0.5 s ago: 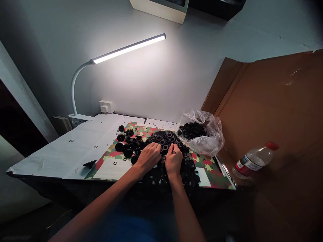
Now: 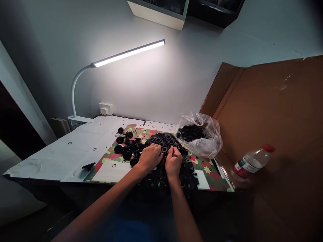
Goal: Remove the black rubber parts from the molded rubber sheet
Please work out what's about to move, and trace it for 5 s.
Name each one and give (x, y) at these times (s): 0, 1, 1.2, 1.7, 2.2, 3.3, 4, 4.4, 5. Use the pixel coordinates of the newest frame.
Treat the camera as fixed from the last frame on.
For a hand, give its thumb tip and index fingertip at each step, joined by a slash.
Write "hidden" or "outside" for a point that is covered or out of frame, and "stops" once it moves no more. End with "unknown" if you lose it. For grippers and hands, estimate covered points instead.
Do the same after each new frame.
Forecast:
metal tweezers: (174, 155) (176, 154) (174, 156) (183, 159) (189, 159) (180, 154) (179, 153) (177, 153) (173, 149)
left hand: (164, 154)/(162, 149) (143, 126)/(140, 122) (139, 137)/(138, 133) (156, 147)/(155, 142) (167, 165)/(165, 160) (168, 155)/(166, 149) stops
right hand: (173, 146)/(169, 154) (172, 145)/(170, 156) (173, 145)/(170, 157) (193, 150)/(182, 159) (200, 153)/(185, 157) (180, 144)/(175, 153) (178, 144)/(172, 153) (174, 145)/(171, 149) (170, 149)/(167, 147)

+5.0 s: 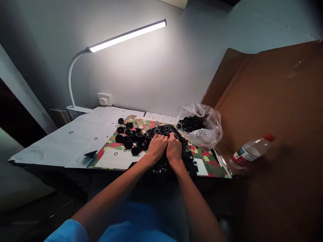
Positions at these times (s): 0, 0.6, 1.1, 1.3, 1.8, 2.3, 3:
metal tweezers: (174, 140) (182, 139) (180, 141) (180, 142) (179, 141) (178, 141) (183, 140)
left hand: (171, 145)/(169, 139) (170, 144)/(168, 138) (168, 143)/(165, 139) (168, 144)/(165, 139) (168, 144)/(166, 139) (169, 144)/(166, 139) (158, 124)/(153, 123)
right hand: (170, 139)/(168, 137) (177, 133)/(177, 135) (177, 133)/(175, 142) (176, 132)/(174, 143) (172, 135)/(173, 138) (170, 136)/(172, 134) (176, 135)/(179, 133)

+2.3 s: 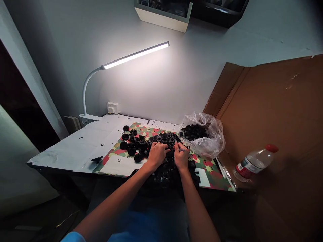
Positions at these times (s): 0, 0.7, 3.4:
metal tweezers: (179, 149) (185, 148) (180, 138)
left hand: (170, 151)/(168, 146) (160, 132)/(156, 131) unknown
right hand: (171, 143)/(174, 141) (177, 142)/(181, 140) (178, 130)/(177, 139)

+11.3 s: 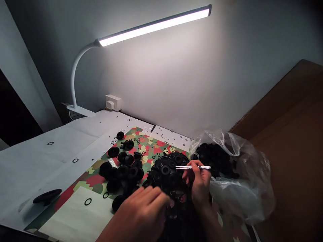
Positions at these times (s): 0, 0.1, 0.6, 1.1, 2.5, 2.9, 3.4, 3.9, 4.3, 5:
metal tweezers: (193, 167) (193, 167) (218, 165) (207, 174) (209, 184) (204, 199) (203, 199) (207, 180) (206, 178) (203, 178)
black molded rubber sheet: (174, 195) (178, 203) (184, 202) (183, 199) (181, 207) (176, 206) (173, 203) (180, 204) stops
right hand: (192, 160)/(188, 169) (194, 160)/(189, 170) (218, 153)/(216, 167) (201, 165)/(202, 178) (195, 173)/(201, 179) (191, 188)/(194, 194) (191, 183)/(195, 191) (196, 168)/(201, 178) (196, 168)/(201, 177) (192, 172)/(194, 176)

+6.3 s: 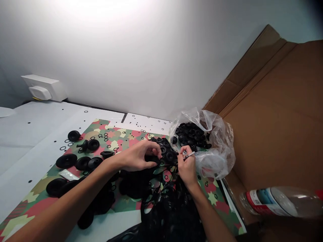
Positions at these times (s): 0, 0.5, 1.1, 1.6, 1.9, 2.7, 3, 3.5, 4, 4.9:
metal tweezers: (188, 155) (187, 158) (179, 167) (178, 166) (180, 167) (196, 155) (190, 154) (195, 152) (191, 154) (182, 160)
black molded rubber sheet: (166, 188) (166, 191) (163, 192) (162, 191) (164, 188) (160, 178) (167, 181) (168, 181) (167, 181) (164, 186)
left hand: (156, 165)/(158, 161) (155, 164)/(160, 161) (158, 165)/(160, 161) (158, 166)/(157, 162) (150, 146)/(143, 145) (139, 149)/(135, 150) (166, 156)/(166, 157) (168, 154)/(168, 155) (176, 162)/(174, 159) (172, 157)/(168, 159)
right hand: (178, 154)/(181, 155) (179, 151)/(181, 153) (171, 160)/(172, 167) (172, 157)/(167, 164) (168, 157)/(168, 170) (183, 147)/(185, 158) (180, 146)/(182, 160) (183, 145)/(180, 156) (187, 143)/(182, 155) (178, 149)/(175, 160)

